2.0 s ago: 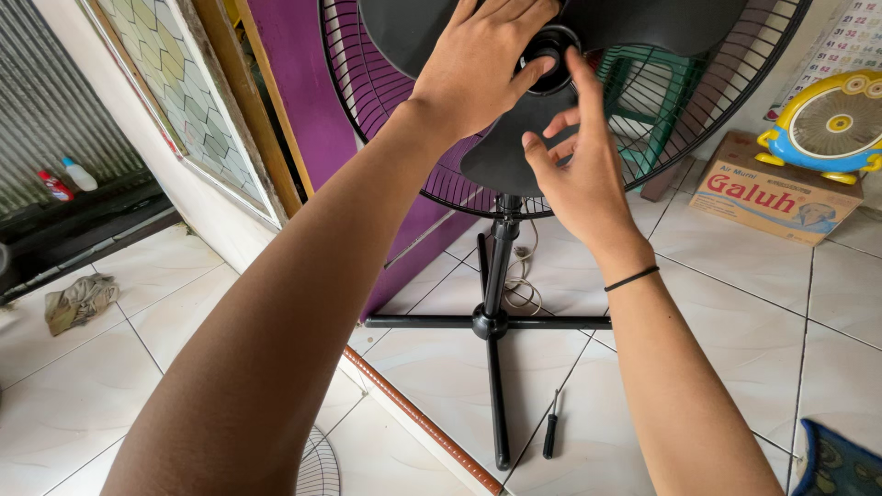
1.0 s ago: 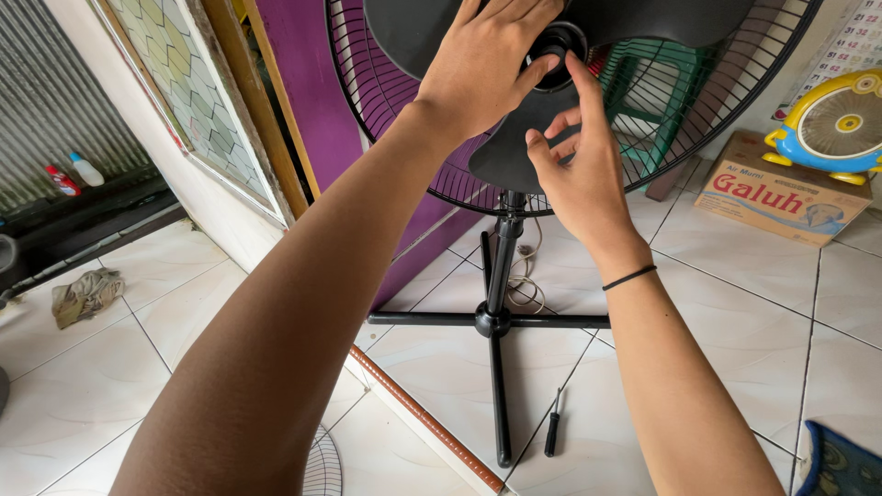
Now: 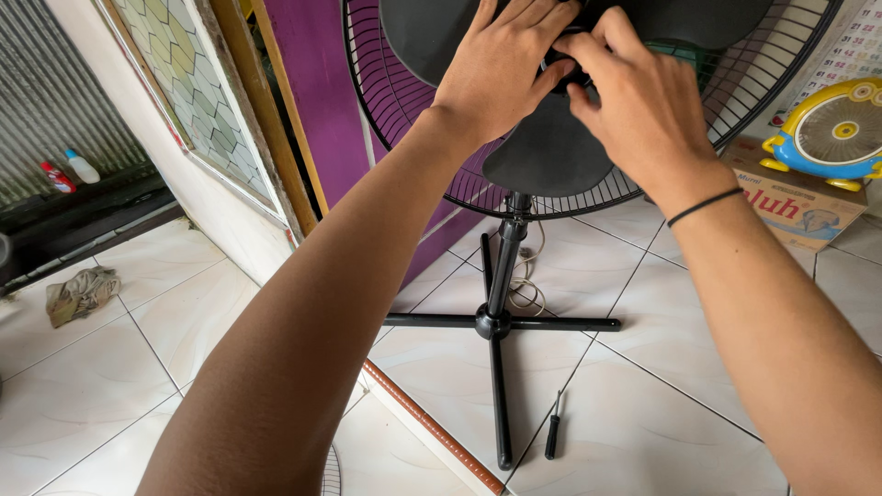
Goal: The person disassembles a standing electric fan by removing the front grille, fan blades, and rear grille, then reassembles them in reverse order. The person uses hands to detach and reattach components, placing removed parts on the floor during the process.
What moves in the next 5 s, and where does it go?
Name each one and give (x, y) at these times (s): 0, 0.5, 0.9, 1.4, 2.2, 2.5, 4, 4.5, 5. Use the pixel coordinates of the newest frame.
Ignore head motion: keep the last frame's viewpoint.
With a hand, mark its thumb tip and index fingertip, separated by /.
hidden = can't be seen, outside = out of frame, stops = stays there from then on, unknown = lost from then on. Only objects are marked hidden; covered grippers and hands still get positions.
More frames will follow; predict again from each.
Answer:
left hand: (564, 63)/(573, 1) (568, 57)/outside (568, 64)/outside (565, 72)/(578, 6) (520, 118)/(569, 61) stops
right hand: (572, 91)/(577, 56) (578, 85)/(587, 48) (565, 78)/(604, 53) (566, 84)/(608, 61) (571, 85)/(590, 53) (587, 90)/(588, 46) (565, 78)/(590, 40) (572, 76)/(597, 44) (578, 96)/(583, 53)

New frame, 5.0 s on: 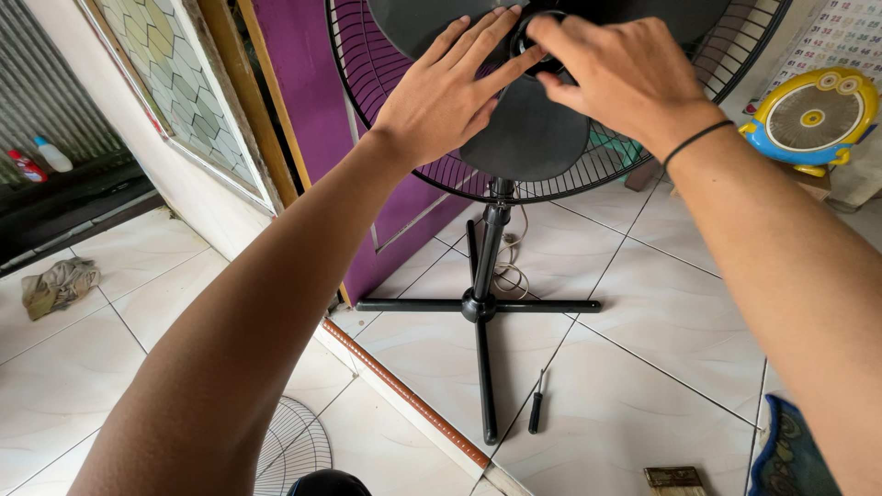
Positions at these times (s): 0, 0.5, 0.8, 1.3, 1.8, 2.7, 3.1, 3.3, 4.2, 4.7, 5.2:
small round black blade cap: (547, 48) (546, 46) (549, 48) (549, 58) (512, 103) (352, 253) (344, 281) (344, 285) hidden hidden hidden
left hand: (495, 98)/(545, 44) (495, 102)/(544, 43) (495, 102)/(547, 42) (486, 100)/(524, 33) (423, 150)/(437, 87) (305, 264)/(296, 226) (311, 288)/(303, 259) (321, 297)/(315, 272) (341, 290)/(338, 266) (375, 276)/(373, 245) (378, 269)/(377, 236)
right hand: (549, 80)/(553, 37) (548, 65)/(571, 44) (542, 68)/(562, 43) (548, 80)/(573, 52) (509, 127)/(536, 101) (360, 266)/(363, 246) (351, 290)/(350, 275) (349, 293)/(348, 280) (399, 289)/(403, 282) (472, 362)/(477, 330) (479, 381)/(487, 347)

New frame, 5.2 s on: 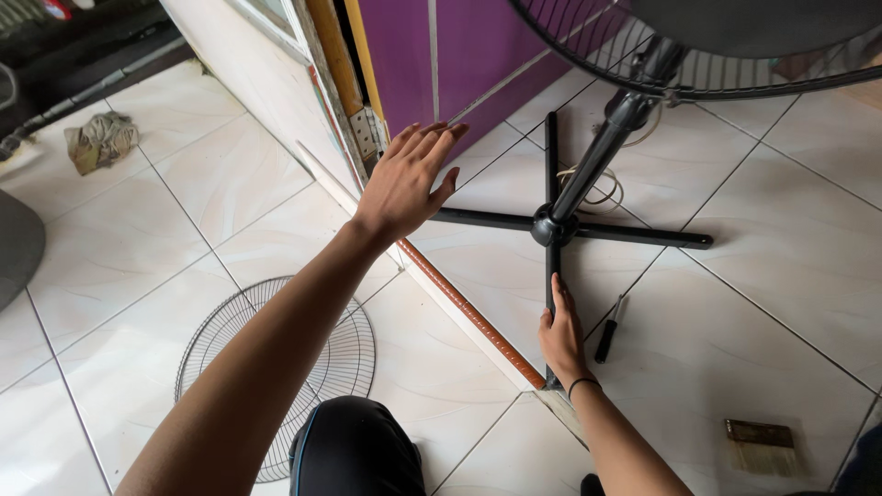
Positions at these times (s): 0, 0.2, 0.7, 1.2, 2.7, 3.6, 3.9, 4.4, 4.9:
black three-blade fan propeller: (751, 17) (751, 17) (751, 17) outside outside outside outside outside outside
left hand: (458, 169)/(459, 126) (469, 167)/(473, 118) (579, 106)/(604, 42) outside outside outside outside outside outside
right hand: (544, 310)/(558, 274) (539, 309)/(558, 275) (624, 202)/(621, 187) outside outside outside outside outside outside

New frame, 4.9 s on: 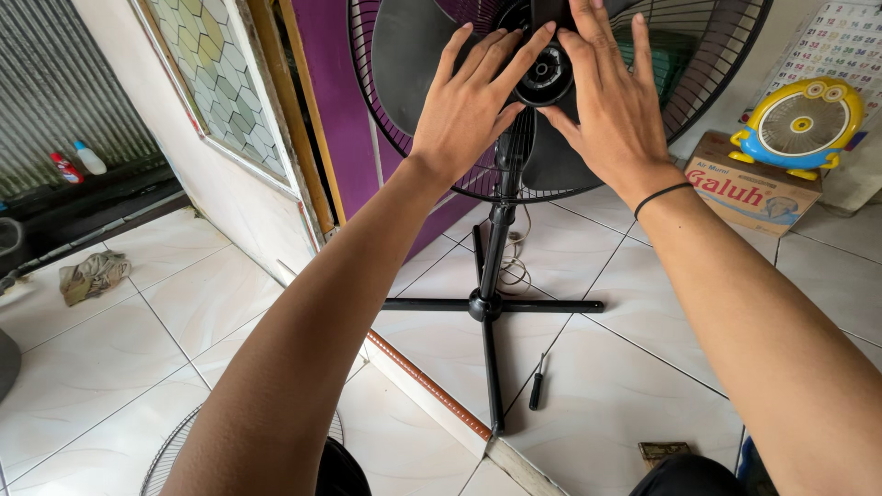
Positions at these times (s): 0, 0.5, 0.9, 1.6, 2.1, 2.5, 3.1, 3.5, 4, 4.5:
black three-blade fan propeller: (543, 72) (494, 96) (417, 122) (271, 202) (267, 344) (283, 398) (292, 412) (291, 412) (291, 412) (279, 390)
round wire front grille: (245, 462) (245, 462) (245, 462) (245, 462) (245, 462) (245, 462) (245, 462) (245, 462) (280, 416) (279, 408)
left hand: (518, 107)/(546, 29) (475, 134)/(486, 50) (403, 161)/(393, 83) (263, 236)/(226, 180) (259, 369)/(239, 326) (276, 420)/(260, 383) (287, 430)/(269, 395) (189, 439)/(177, 440) outside (195, 475)/(214, 485)
right hand: (539, 107)/(564, 37) (501, 135)/(515, 59) (424, 160)/(423, 92) (282, 233)/(251, 179) (268, 361)/(246, 324) (287, 411)/(268, 377) (296, 425)/(279, 389) (297, 416)/(279, 381) (351, 384)/(366, 364) (347, 385)/(365, 360)

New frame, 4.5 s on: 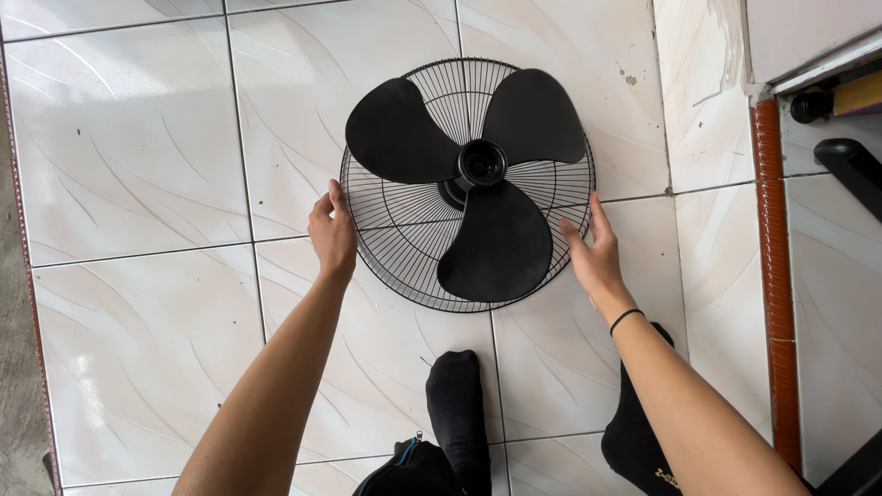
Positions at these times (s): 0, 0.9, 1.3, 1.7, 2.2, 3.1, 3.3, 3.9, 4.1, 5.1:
left hand: (333, 181)/(343, 193) (464, 198)/(458, 140) (470, 205)/(466, 128) (528, 155)/(549, 58) unknown
right hand: (560, 221)/(594, 196) (468, 200)/(486, 142) (479, 202)/(500, 140) (637, 176)/(677, 103) unknown

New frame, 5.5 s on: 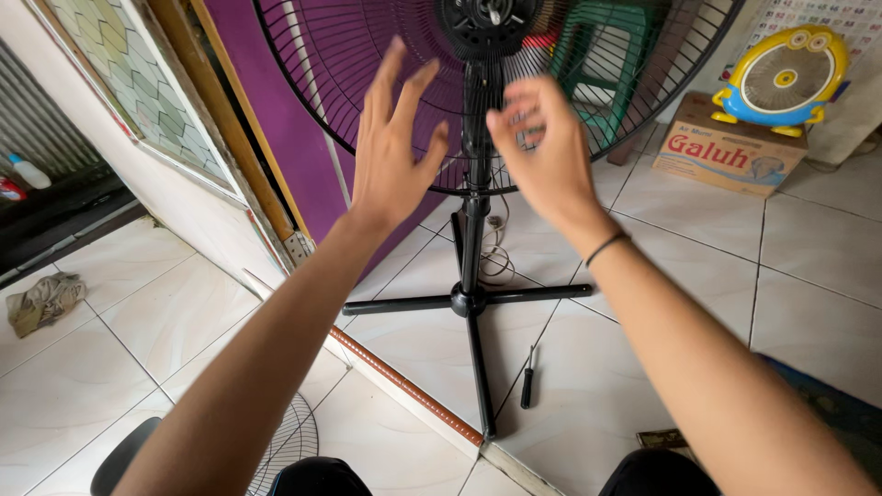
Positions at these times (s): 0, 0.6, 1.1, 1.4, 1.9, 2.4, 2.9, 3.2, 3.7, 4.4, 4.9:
left hand: (438, 129)/(430, 64) (435, 81)/outside (440, 85)/outside (439, 85)/outside (437, 87)/outside (436, 88)/(453, 1) (437, 88)/(453, 2) (434, 88)/outside (461, 49)/outside (468, 59)/outside (477, 50)/outside
right hand: (488, 122)/(511, 93) (463, 33)/outside (463, 36)/outside (468, 35)/outside (470, 37)/outside (472, 39)/(505, 4) (479, 47)/outside (513, 49)/outside (498, 88)/(537, 7) (480, 110)/(513, 28) (477, 113)/(513, 34)

